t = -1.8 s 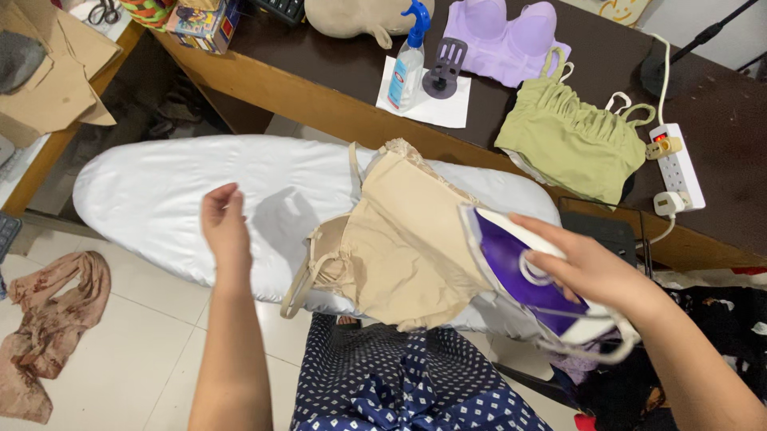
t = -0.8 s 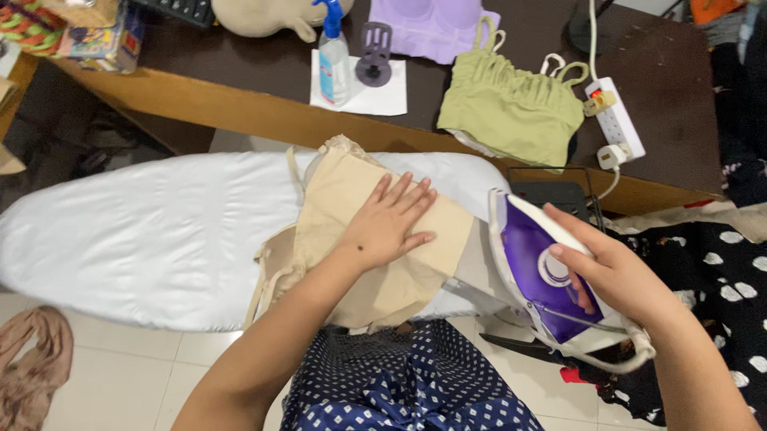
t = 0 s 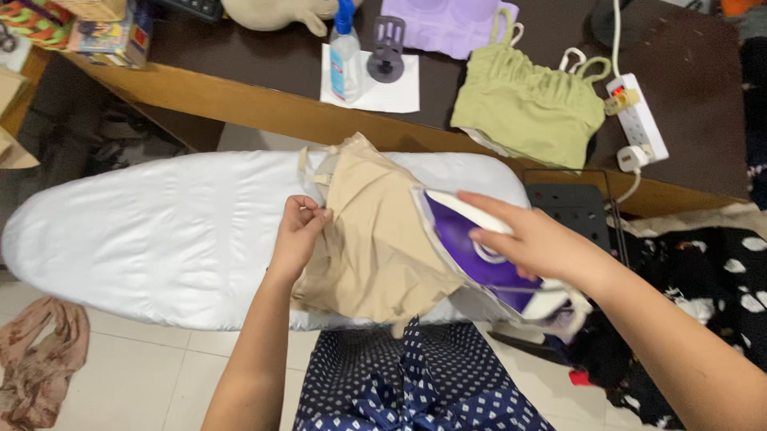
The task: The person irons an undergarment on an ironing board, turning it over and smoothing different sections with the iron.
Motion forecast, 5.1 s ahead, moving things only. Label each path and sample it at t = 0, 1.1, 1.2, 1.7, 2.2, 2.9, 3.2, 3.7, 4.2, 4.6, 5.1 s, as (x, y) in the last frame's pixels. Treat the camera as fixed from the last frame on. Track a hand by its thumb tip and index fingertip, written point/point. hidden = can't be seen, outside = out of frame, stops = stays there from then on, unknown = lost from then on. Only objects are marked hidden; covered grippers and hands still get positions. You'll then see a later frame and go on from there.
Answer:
purple and white iron: (489, 254) (390, 192) (388, 192) (420, 219) (445, 251) (362, 230) (348, 221) (486, 277) (492, 285) (473, 279) (479, 277)
beige lace bra top: (372, 239) (355, 253) (355, 253) (357, 248) (354, 239) (339, 247) (336, 250) (352, 237) (355, 235) (358, 228) (348, 226)
left hand: (324, 214)/(311, 209) (230, 216)/(224, 209) (219, 218)/(213, 211) (319, 204)/(322, 192) (309, 199)/(298, 189) (298, 211)/(283, 193) (289, 198)/(280, 183) (416, 234)/(413, 187) (386, 196)/(382, 153) (318, 221)/(303, 204) (294, 209)/(287, 198)
right hand: (468, 241)/(456, 195) (366, 167)/(350, 140) (365, 170)/(348, 142) (397, 198)/(385, 158) (419, 237)/(407, 190) (336, 221)/(318, 178) (316, 204)/(307, 163) (477, 246)/(492, 209) (476, 257)/(499, 217) (465, 256)/(470, 222) (468, 256)/(471, 221)

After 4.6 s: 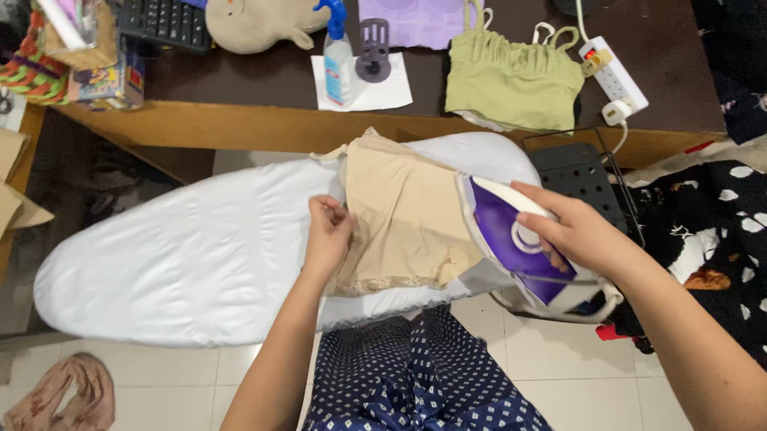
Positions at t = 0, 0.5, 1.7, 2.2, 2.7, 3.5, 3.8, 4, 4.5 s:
purple and white iron: (527, 239) (532, 237) (413, 183) (445, 197) (550, 215) (544, 218) (423, 180) (393, 162) (405, 181)
beige lace bra top: (395, 218) (386, 217) (400, 235) (407, 231) (417, 213) (404, 207) (398, 226) stops
left hand: (353, 219)/(335, 206) (328, 212)/(318, 202) (299, 235)/(286, 229) (294, 227)/(284, 220) (394, 202)/(383, 180) (332, 197)/(325, 201) (342, 218)/(336, 216) (332, 222)/(320, 217) (303, 216)/(301, 211)
right hand: (517, 218)/(511, 188) (520, 218)/(511, 187) (390, 184)/(350, 175) (431, 203)/(386, 187) (549, 224)/(508, 193) (532, 220)/(493, 186) (402, 166)/(381, 139) (361, 145)/(344, 125) (391, 179)/(347, 162)

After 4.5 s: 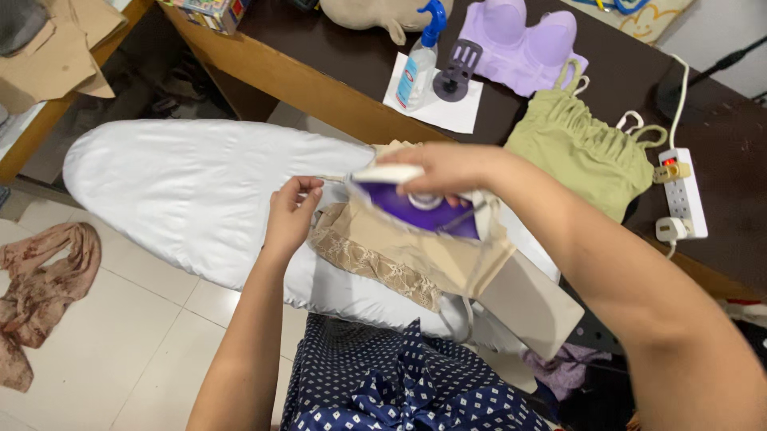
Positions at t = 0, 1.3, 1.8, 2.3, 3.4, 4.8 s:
purple and white iron: (422, 201) (626, 277) (501, 282) (447, 228) (633, 294) (432, 210)
beige lace bra top: (401, 242) (421, 212) (407, 216) (400, 222) (462, 237) (417, 239)
left hand: (319, 192)/(320, 186) (512, 222)/(523, 175) (363, 188)/(356, 187) (359, 173)/(359, 162) (491, 172)/(497, 163) (356, 201)/(345, 195)
right hand: (409, 193)/(378, 161) (644, 271)/(638, 217) (490, 275)/(470, 229) (430, 211)/(417, 172) (631, 286)/(639, 243) (412, 199)/(387, 161)

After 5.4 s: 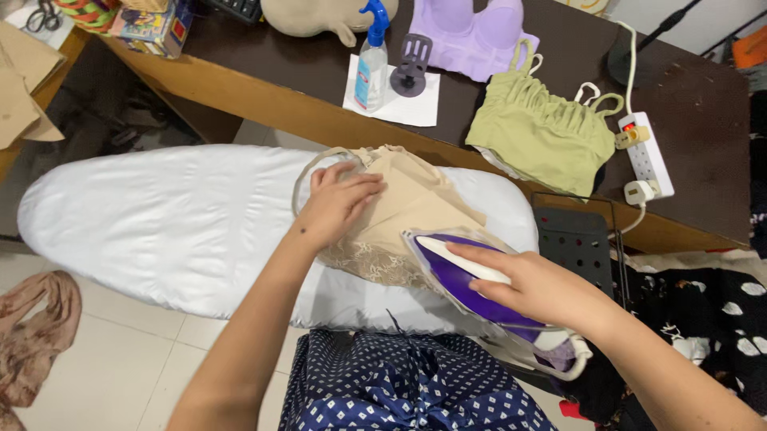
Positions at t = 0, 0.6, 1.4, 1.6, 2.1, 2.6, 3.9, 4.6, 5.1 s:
purple and white iron: (489, 287) (457, 265) (371, 188) (387, 216) (462, 262) (628, 261) (577, 281) stops
beige lace bra top: (393, 218) (394, 210) (391, 237) (387, 238) (381, 217) (404, 220) (223, 297) (295, 222) (326, 243)
left hand: (367, 201)/(381, 189) (396, 163)/(398, 130) (293, 202)/(292, 201) (312, 202)/(299, 186) (313, 197)/(303, 177) (346, 188)/(340, 179) (248, 235)/(213, 220) (259, 270)/(244, 219) (228, 237)/(268, 211)
right hand: (474, 291)/(447, 243) (440, 264)/(414, 218) (352, 177)/(316, 155) (373, 214)/(332, 186) (450, 271)/(406, 233) (617, 253)/(638, 204) (214, 296)/(187, 169) (327, 184)/(288, 182) (430, 191)/(407, 168)

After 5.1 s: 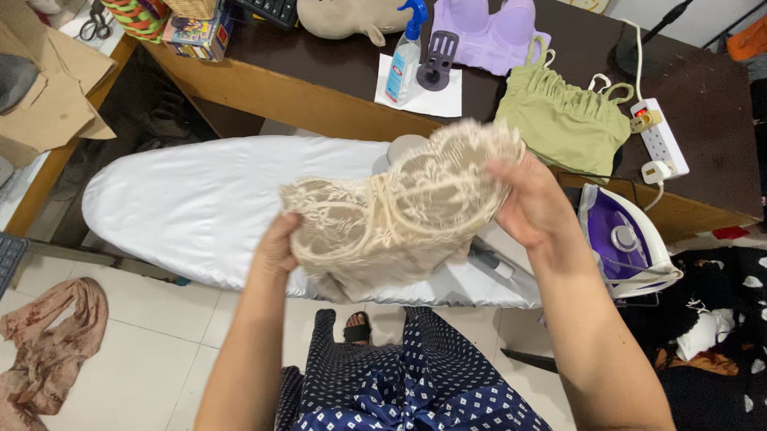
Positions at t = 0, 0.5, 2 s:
beige lace bra top: (395, 213) (304, 140) (300, 224)
left hand: (298, 215)/(324, 196) (182, 132)/(159, 98) (207, 206)/(182, 195)
right hand: (506, 149)/(477, 134) (428, 146)/(430, 122) (378, 231)/(382, 212)

